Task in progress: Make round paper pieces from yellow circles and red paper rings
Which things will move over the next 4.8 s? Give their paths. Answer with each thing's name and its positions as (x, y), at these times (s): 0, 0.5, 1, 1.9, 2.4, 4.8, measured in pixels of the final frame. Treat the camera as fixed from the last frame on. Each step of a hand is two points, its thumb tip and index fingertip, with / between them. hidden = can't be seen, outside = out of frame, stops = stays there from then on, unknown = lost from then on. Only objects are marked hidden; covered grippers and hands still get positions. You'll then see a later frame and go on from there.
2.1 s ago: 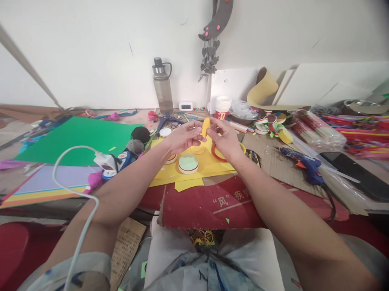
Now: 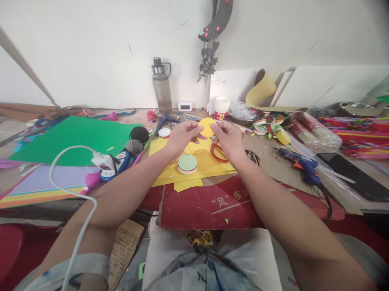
yellow paper circle: (207, 127) (207, 128) (208, 128) (210, 122) (207, 128) (195, 125)
yellow paper circle: (206, 128) (206, 129) (206, 128) (195, 129) (200, 130) (183, 126)
blue hot glue gun: (303, 162) (303, 162) (303, 162) hidden hidden (227, 101)
left hand: (208, 127)/(201, 130) (208, 128)/(203, 129) (209, 127)/(204, 130) (194, 128)/(192, 129) (205, 134)/(202, 129) (195, 127)/(189, 127)
right hand: (209, 121)/(215, 133) (207, 123)/(214, 133) (207, 125)/(214, 134) (212, 123)/(215, 131) (211, 128)/(214, 135) (221, 119)/(220, 113)

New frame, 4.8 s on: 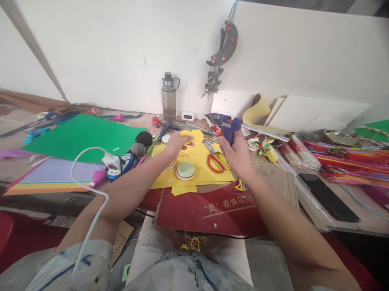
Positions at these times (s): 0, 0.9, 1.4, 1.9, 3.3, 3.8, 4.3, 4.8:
blue hot glue gun: (226, 125) (218, 138) (217, 139) (220, 137) (220, 137) (221, 137) (219, 137) (218, 138)
right hand: (219, 136)/(219, 130) (213, 148)/(212, 143) (213, 148)/(212, 143) (215, 147)/(214, 144) (215, 147)/(215, 144) (216, 146)/(216, 142) (215, 147)/(215, 144) (213, 149)/(213, 148)

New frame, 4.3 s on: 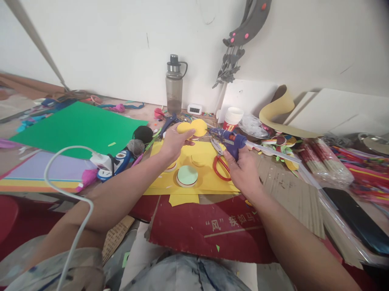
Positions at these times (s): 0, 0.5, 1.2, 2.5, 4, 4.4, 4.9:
yellow paper circle: (199, 128) (203, 131) (206, 135) (204, 129) stops
yellow paper circle: (185, 128) (190, 132) stops
blue hot glue gun: (231, 139) (229, 139) (231, 139) (224, 143) stops
left hand: (199, 130)/(192, 128) (204, 132)/(198, 132) (206, 136)/(204, 136) (201, 136)/(200, 133) (200, 135)/(198, 131) (202, 138)/(202, 133) (201, 138)/(199, 135)
right hand: (224, 150)/(225, 146) (221, 152)/(221, 150) (223, 151)/(224, 147) (219, 154)/(218, 152) (219, 155)/(220, 152) (219, 154)/(220, 156) (219, 154)/(219, 149)

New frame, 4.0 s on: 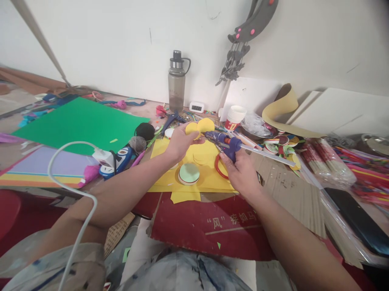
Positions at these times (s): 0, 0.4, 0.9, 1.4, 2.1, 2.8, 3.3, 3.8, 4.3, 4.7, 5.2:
right hand: (221, 153)/(222, 150) (221, 152)/(222, 154) (221, 153)/(221, 147) (223, 151)/(223, 147) (222, 153)/(222, 154) (222, 152)/(222, 152) (225, 150)/(226, 141) (226, 149)/(227, 145) (223, 152)/(225, 143) (224, 152)/(226, 146) (223, 153)/(224, 154)

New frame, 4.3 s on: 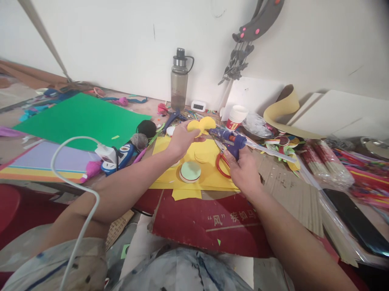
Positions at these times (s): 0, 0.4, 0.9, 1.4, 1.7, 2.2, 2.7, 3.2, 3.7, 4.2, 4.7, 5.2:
yellow paper circle: (207, 124) (206, 122) (207, 123) (206, 124) (205, 122) (207, 125) (208, 127) (210, 131) (210, 131) (207, 123) (209, 129) (209, 128)
blue hot glue gun: (232, 139) (232, 139) (230, 140) (235, 139) (236, 138) stops
right hand: (225, 151)/(227, 142) (225, 151)/(227, 145) (224, 152)/(226, 153) (228, 149)/(229, 148) (229, 149)/(230, 147) (231, 147)/(232, 148) (232, 146)/(233, 147) (229, 148)/(230, 147) (231, 148)/(231, 147) (231, 147)/(233, 151) stops

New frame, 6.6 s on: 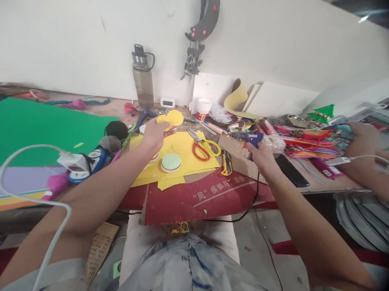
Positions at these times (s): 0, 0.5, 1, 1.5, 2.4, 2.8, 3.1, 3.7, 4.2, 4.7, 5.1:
yellow paper circle: (175, 118) (185, 122) (186, 125) (193, 125) (189, 128) (186, 130) (187, 132) (188, 132) (189, 134) (191, 138) (190, 135)
yellow paper circle: (163, 121) (172, 124) (173, 125) (171, 128) (186, 129) (184, 130) (186, 131) (187, 132) (188, 134) (191, 138) (189, 135)
blue hot glue gun: (250, 140) (247, 148) (251, 154) stops
left hand: (173, 124)/(170, 118) (183, 128)/(180, 123) (182, 129)/(181, 124) (171, 123)/(177, 122) (189, 129)/(177, 129) (189, 129)/(176, 130) (191, 131)/(179, 131) (193, 131)/(182, 131) (195, 132)/(185, 132) (196, 142)/(186, 137) (193, 132)/(184, 137)
right hand: (246, 143)/(247, 148) (237, 143)/(235, 145) (193, 128)/(193, 131) (199, 129)/(199, 132) (194, 131)/(195, 135) (191, 128)/(193, 136) (188, 133)/(193, 137) (189, 130)/(193, 136) (188, 131)/(196, 136) (190, 131)/(193, 135) (190, 128)/(193, 134)

